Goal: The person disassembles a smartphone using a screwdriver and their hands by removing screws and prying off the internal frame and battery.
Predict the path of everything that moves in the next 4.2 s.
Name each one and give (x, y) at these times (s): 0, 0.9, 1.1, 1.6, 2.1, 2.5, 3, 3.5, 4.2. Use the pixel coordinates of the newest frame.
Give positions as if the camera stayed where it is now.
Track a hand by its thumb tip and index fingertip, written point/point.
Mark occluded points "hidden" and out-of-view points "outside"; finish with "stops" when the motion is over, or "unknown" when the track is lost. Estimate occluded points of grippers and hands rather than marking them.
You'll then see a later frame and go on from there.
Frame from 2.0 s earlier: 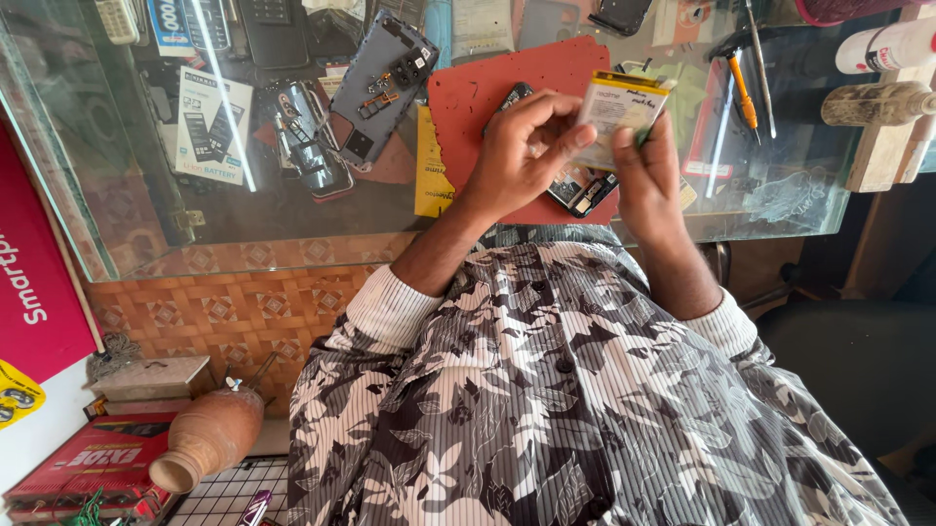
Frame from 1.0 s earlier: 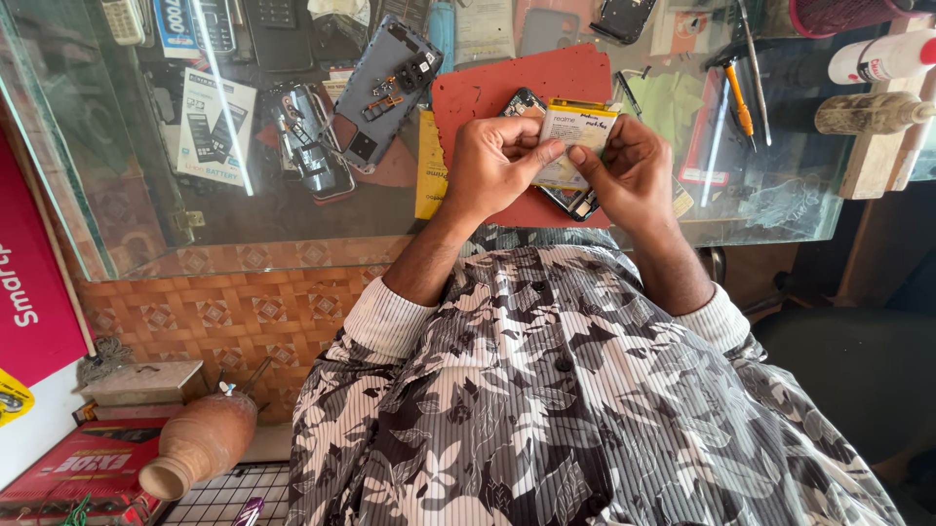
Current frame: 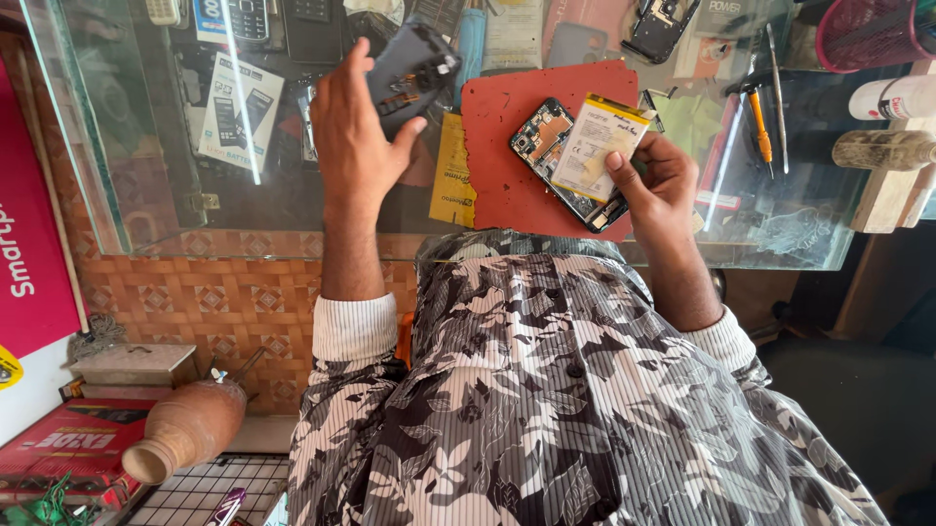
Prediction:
white battery with yellow edges: (600, 148) (425, 137) (358, 120) (371, 110) stops
opened smartphone body: (565, 164) (565, 164) (566, 154) (564, 156) (564, 122) (571, 139) (568, 117) (557, 110) (535, 109)
dark gray phone back frame with flex cables: (405, 80) (306, 80) stops
narrow black speaker module: hidden hidden hidden (589, 206) (591, 194) (558, 225) (560, 207) (546, 201) (569, 204)
left hand: (420, 123)/(357, 42) (402, 135)/(402, 120) (342, 123)/(332, 99) (361, 111)/(341, 89) (555, 146)/(564, 103) (546, 133)/(573, 109) (487, 101)/(591, 95) (487, 87)/(581, 75) (498, 87)/(549, 75)
right hand: (613, 156)/(612, 144) (563, 188)/(587, 138) (565, 213)/(611, 140) (563, 210)/(603, 148) (549, 185)/(600, 130) (630, 156)/(636, 144) (610, 180)/(618, 178) (562, 221)/(560, 188) (588, 202)/(604, 197)

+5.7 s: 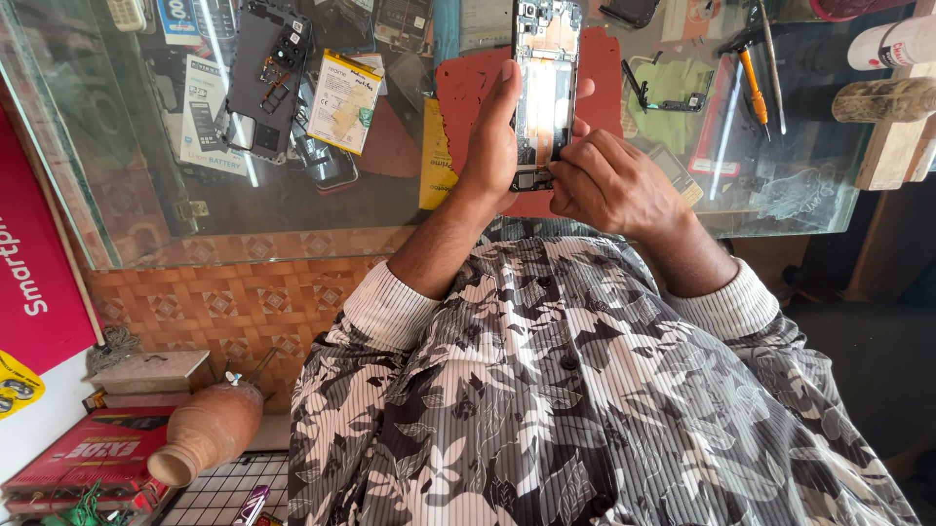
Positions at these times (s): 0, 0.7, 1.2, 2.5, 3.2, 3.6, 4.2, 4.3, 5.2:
opened smartphone body: (544, 91) (531, 89) (541, 95) (549, 101) (549, 101) (549, 101) (546, 100) (545, 101) (564, 118)
small black and copper phone component: hidden hidden hidden (592, 164) (332, 93) (300, 71) stops
left hand: (500, 64)/(563, 61) (510, 72)/(520, 70) (520, 96)/(513, 88) (564, 175)/(580, 161) (323, 111)/(311, 101) (301, 119)/(297, 111) (429, 114)/(432, 86) (463, 108)/(466, 84) (549, 111)/(557, 66)
right hand: (560, 177)/(561, 162) (580, 219)/(578, 208) (590, 224)/(596, 217) (610, 160)/(602, 155) (608, 143)/(604, 136) (605, 146)/(601, 143) (521, 165)/(595, 95) (531, 162)/(591, 93) (621, 129)/(630, 113)

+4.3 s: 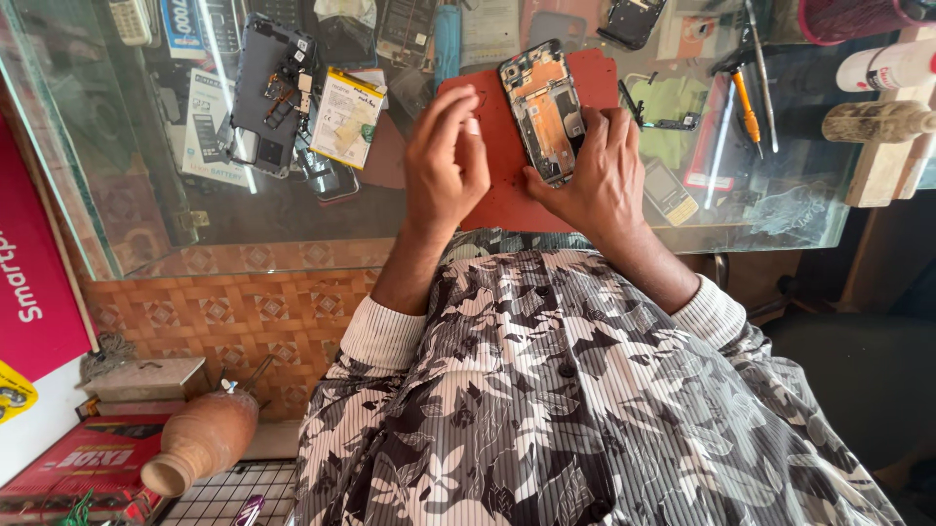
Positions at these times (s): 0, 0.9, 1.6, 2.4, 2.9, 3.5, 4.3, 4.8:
opened smartphone body: (546, 114) (565, 129) (569, 117) (581, 117) (580, 122) (591, 130) (596, 147) (601, 151)
left hand: (467, 119)/(471, 97) (551, 123)/(558, 80) (555, 122)/(560, 72) (512, 98)/(615, 86) (524, 103)/(612, 89) (537, 127)/(594, 123) (565, 151)/(610, 104) (575, 161)/(610, 99)
right hand: (531, 172)/(589, 106) (619, 141)/(628, 125) (619, 161)/(615, 148) (617, 169)/(610, 161) (628, 159)/(642, 155) (623, 131)/(628, 112) (615, 140)/(631, 125) (615, 142)/(631, 128)

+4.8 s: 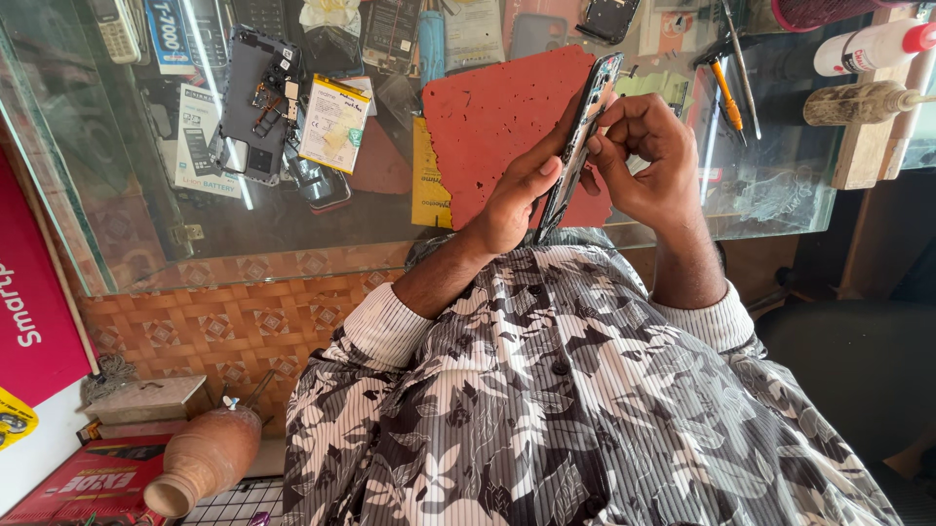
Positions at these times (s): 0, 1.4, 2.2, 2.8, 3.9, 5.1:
left hand: (552, 157)/(585, 95) (588, 181)/(588, 87) (548, 169)/(590, 129) (519, 125)/(604, 103) (533, 144)/(581, 108) (516, 130)/(584, 111)
right hand: (593, 138)/(608, 122) (606, 150)/(606, 152) (622, 149)/(616, 163) (677, 109)/(700, 106) (605, 136)/(615, 124) (603, 132)/(614, 125)

